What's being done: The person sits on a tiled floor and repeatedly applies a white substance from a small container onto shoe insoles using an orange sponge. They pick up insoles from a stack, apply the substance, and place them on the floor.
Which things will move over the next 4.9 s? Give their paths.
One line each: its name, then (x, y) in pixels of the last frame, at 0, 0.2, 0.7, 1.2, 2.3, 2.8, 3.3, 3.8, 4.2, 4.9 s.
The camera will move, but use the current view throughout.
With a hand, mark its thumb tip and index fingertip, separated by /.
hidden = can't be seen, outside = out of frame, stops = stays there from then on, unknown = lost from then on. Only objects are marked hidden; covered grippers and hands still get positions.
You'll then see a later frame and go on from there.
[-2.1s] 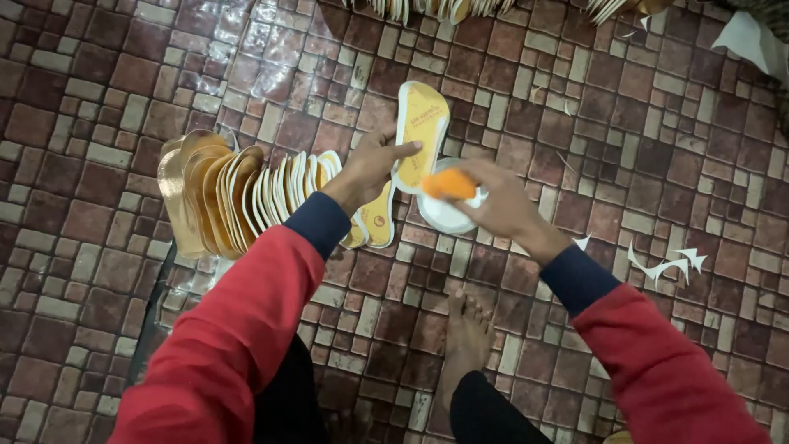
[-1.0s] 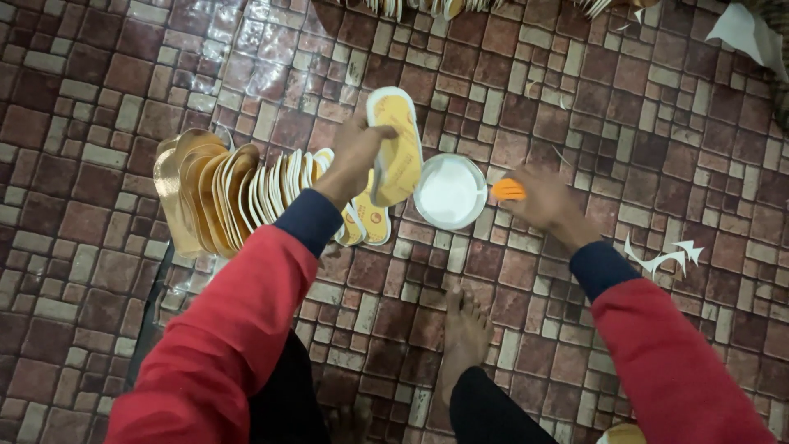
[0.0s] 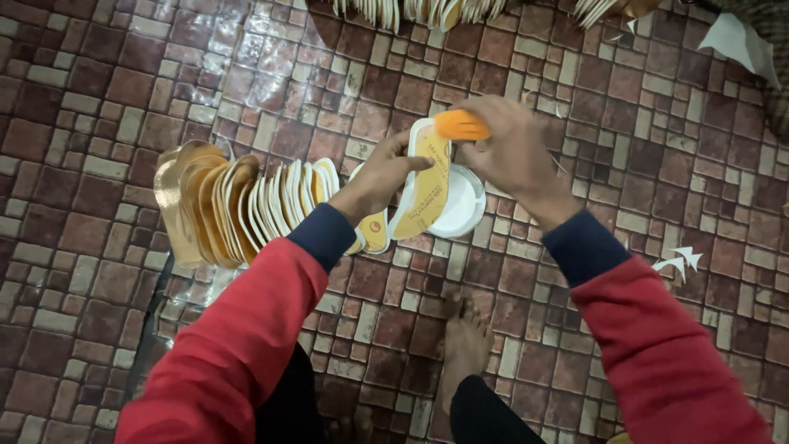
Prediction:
orange sponge: (461, 126) (462, 124) (461, 143) (465, 118) (451, 162) (466, 198) (498, 196) (503, 198) (479, 128) (457, 154)
yellow insole with white rim: (422, 180) (419, 177) (400, 147) (419, 120) (402, 106) (399, 110) (404, 117) (406, 121) (419, 118) (408, 107)
left hand: (434, 165)/(436, 142) (436, 159)/(436, 138) (380, 120)/(376, 115) (432, 154)/(425, 133) (428, 130)/(414, 113) (417, 130)/(405, 113) (421, 134)/(408, 117) (423, 139)/(411, 117) (436, 143)/(429, 126) (427, 138)/(418, 122)
right hand: (466, 142)/(454, 111) (472, 143)/(455, 109) (453, 157)/(464, 129) (466, 135)/(461, 95) (445, 177)/(445, 147) (469, 209)/(462, 190) (497, 209)/(492, 184) (502, 210)/(499, 185) (484, 145)/(476, 113) (463, 170)/(449, 142)

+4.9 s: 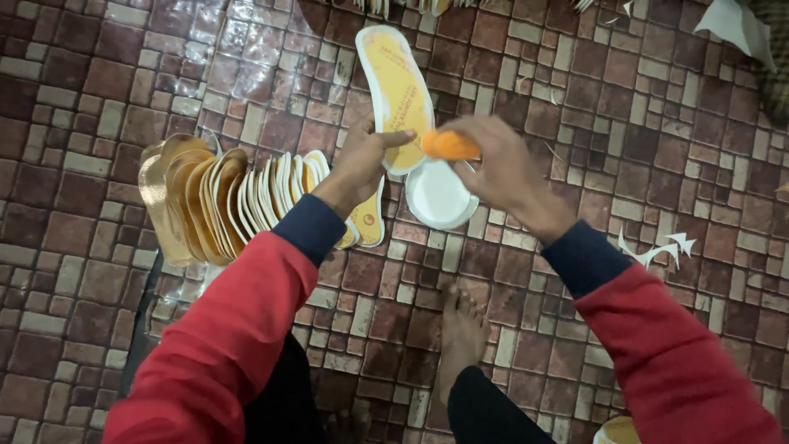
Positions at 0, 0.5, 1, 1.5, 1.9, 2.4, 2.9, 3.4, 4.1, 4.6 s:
orange sponge: (450, 146) (434, 162) (456, 126) (443, 110) (452, 130) (451, 154) (474, 163) (540, 148) (620, 152) (621, 145)
yellow insole with white rim: (398, 97) (391, 99) (394, 129) (406, 156) (407, 151) (418, 146) (453, 138) (570, 109) (645, 130) (647, 131)
yellow insole with white rim: (369, 216) (369, 216) (369, 216) (369, 216) (369, 216) (369, 216) (369, 216) (369, 216) (343, 210) (359, 207)
left hand: (418, 129)/(410, 112) (416, 124)/(402, 109) (406, 112)/(388, 112) (421, 139)/(425, 132) (421, 126)/(419, 121) (416, 109)/(408, 103) (429, 116)/(417, 109) (490, 123)/(474, 118) (365, 181)/(335, 159) (388, 198)/(346, 170)
right hand: (456, 161)/(442, 133) (427, 180)/(431, 150) (444, 139)/(456, 109) (450, 123)/(434, 93) (462, 146)/(445, 116) (461, 171)/(442, 143) (448, 191)/(485, 144) (518, 169)/(557, 132) (599, 167)/(640, 147) (593, 155)/(639, 141)

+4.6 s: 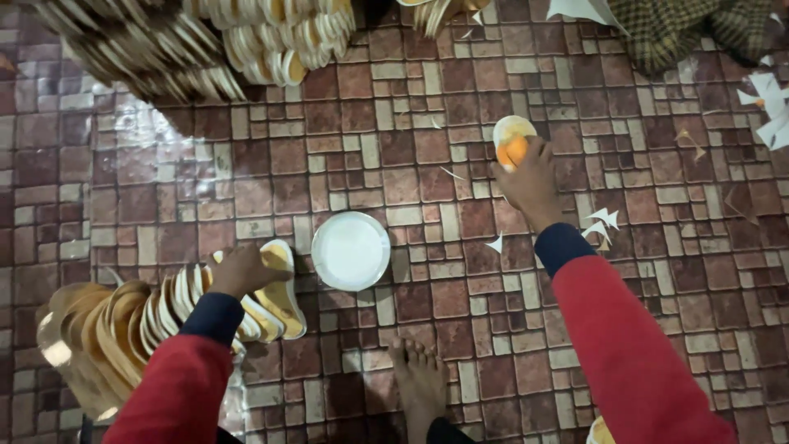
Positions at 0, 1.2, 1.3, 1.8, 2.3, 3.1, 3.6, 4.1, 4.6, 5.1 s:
orange sponge: (513, 150) (385, 239) (396, 237) (336, 222) (327, 249) (322, 243) (341, 220) (301, 225) (305, 215) (330, 245)
yellow insole with white rim: (514, 144) (488, 185) stops
yellow insole with white rim: (281, 291) (285, 257) (288, 254) (286, 239) (276, 238) (277, 230) (280, 219) (291, 270) (297, 269) (277, 250)
left hand: (301, 277)/(258, 259) (284, 239)/(272, 221) (287, 242)/(280, 220) (292, 239)/(289, 217) (286, 234)/(288, 217) (293, 242)/(290, 212) (287, 230)/(254, 188) (306, 242)/(305, 226) (310, 237)/(312, 222) (270, 211)/(273, 214)
right hand: (491, 168)/(529, 142) (388, 255)/(376, 230) (399, 255)/(388, 228) (331, 242)/(333, 205) (329, 264)/(320, 239) (325, 257)/(312, 233) (335, 242)/(336, 207) (313, 235)/(280, 215) (325, 227)/(287, 202) (346, 253)/(312, 238)

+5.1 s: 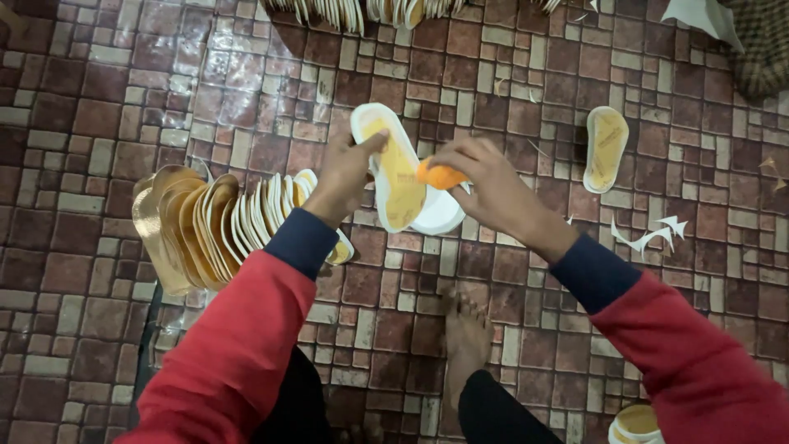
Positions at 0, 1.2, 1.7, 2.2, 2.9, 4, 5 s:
orange sponge: (441, 174) (456, 129) (448, 150) (449, 150) (461, 136) (447, 174) (466, 190)
yellow insole with white rim: (392, 166) (404, 135) (394, 128) (391, 121) (395, 143) (402, 159) (387, 180)
left hand: (397, 126)/(389, 135) (421, 158)/(417, 143) (413, 142)/(408, 132) (416, 137)/(407, 124) (411, 138)/(389, 119) (412, 130)/(405, 122) (394, 150)/(386, 143)
right hand: (452, 185)/(428, 162) (448, 149)/(450, 113) (453, 163)/(438, 138) (450, 165)/(442, 135) (453, 152)/(465, 118) (447, 192)/(441, 163) (468, 203)/(458, 178)

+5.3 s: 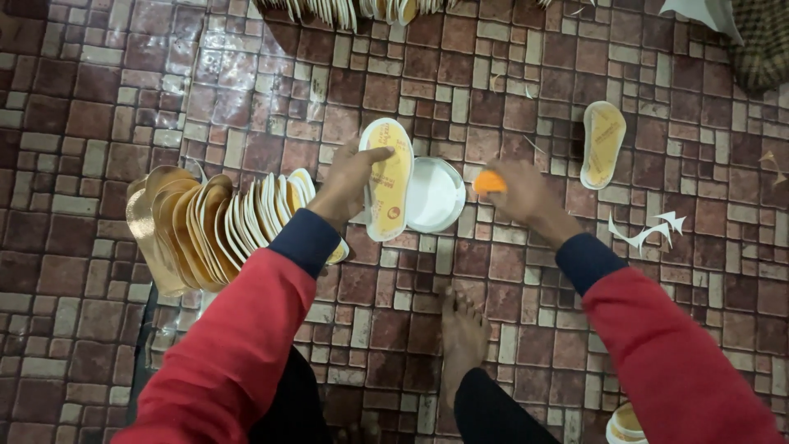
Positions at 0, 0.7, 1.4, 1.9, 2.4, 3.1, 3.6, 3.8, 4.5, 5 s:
orange sponge: (489, 183) (454, 130) (453, 133) (433, 178) (437, 179) (429, 169) (494, 130) (552, 101) (570, 85) (564, 90)
yellow insole with white rim: (387, 179) (408, 187) (410, 180) (392, 163) (391, 162) (400, 154) (488, 97) (552, 74) (580, 61) (580, 63)
yellow insole with white rim: (328, 236) (328, 236) (328, 236) (328, 236) (328, 236) (328, 236) (328, 236) (328, 236) (306, 235) (340, 210)
left hand: (393, 150)/(384, 145) (421, 166)/(422, 162) (420, 157)/(420, 147) (391, 134)/(383, 126) (381, 129)/(375, 125) (388, 131)/(372, 120) (434, 128)/(421, 124) (396, 161)/(386, 151) (305, 235)/(298, 184) (322, 212)/(320, 193)
right hand: (490, 197)/(486, 167) (468, 143)/(444, 117) (474, 145)/(442, 119) (439, 189)/(420, 166) (445, 190)/(427, 170) (401, 211)/(438, 150) (479, 157)/(508, 113) (530, 122)/(571, 85) (553, 99)/(587, 76) (542, 100)/(582, 74)

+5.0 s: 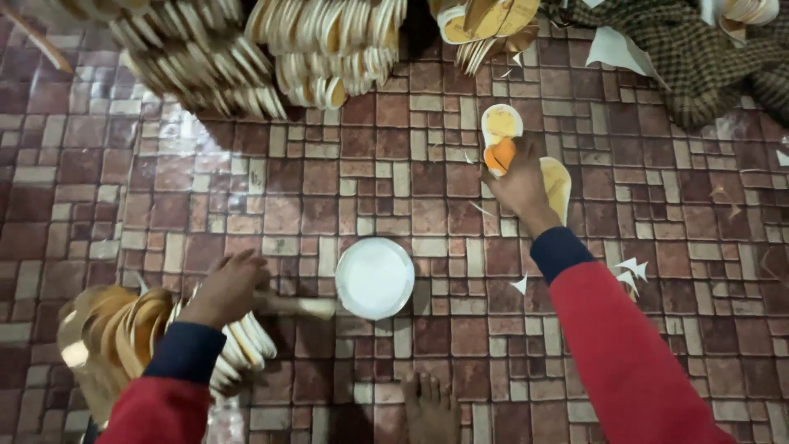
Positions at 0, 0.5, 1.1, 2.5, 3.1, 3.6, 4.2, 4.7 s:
orange sponge: (499, 155) (396, 258) (391, 268) (366, 240) (356, 275) (377, 239) (340, 234) (361, 221)
yellow insole with white rim: (502, 138) (482, 168) stops
yellow insole with white rim: (286, 303) (277, 255) (268, 279) (272, 272) (255, 262) (280, 276) (297, 310) (293, 316)
left hand: (270, 305)/(268, 283) (290, 249)/(282, 236) (308, 266)/(295, 249) (327, 268)/(328, 247) (315, 253)/(315, 233) (311, 253)/(284, 223) (334, 261)/(335, 238) (336, 261)/(341, 247)
right hand: (479, 167)/(514, 138) (391, 274)/(388, 235) (394, 283)/(388, 261) (361, 257)/(354, 232) (356, 294)/(343, 266) (368, 240)/(370, 230) (356, 245)/(323, 223) (370, 233)/(349, 210)

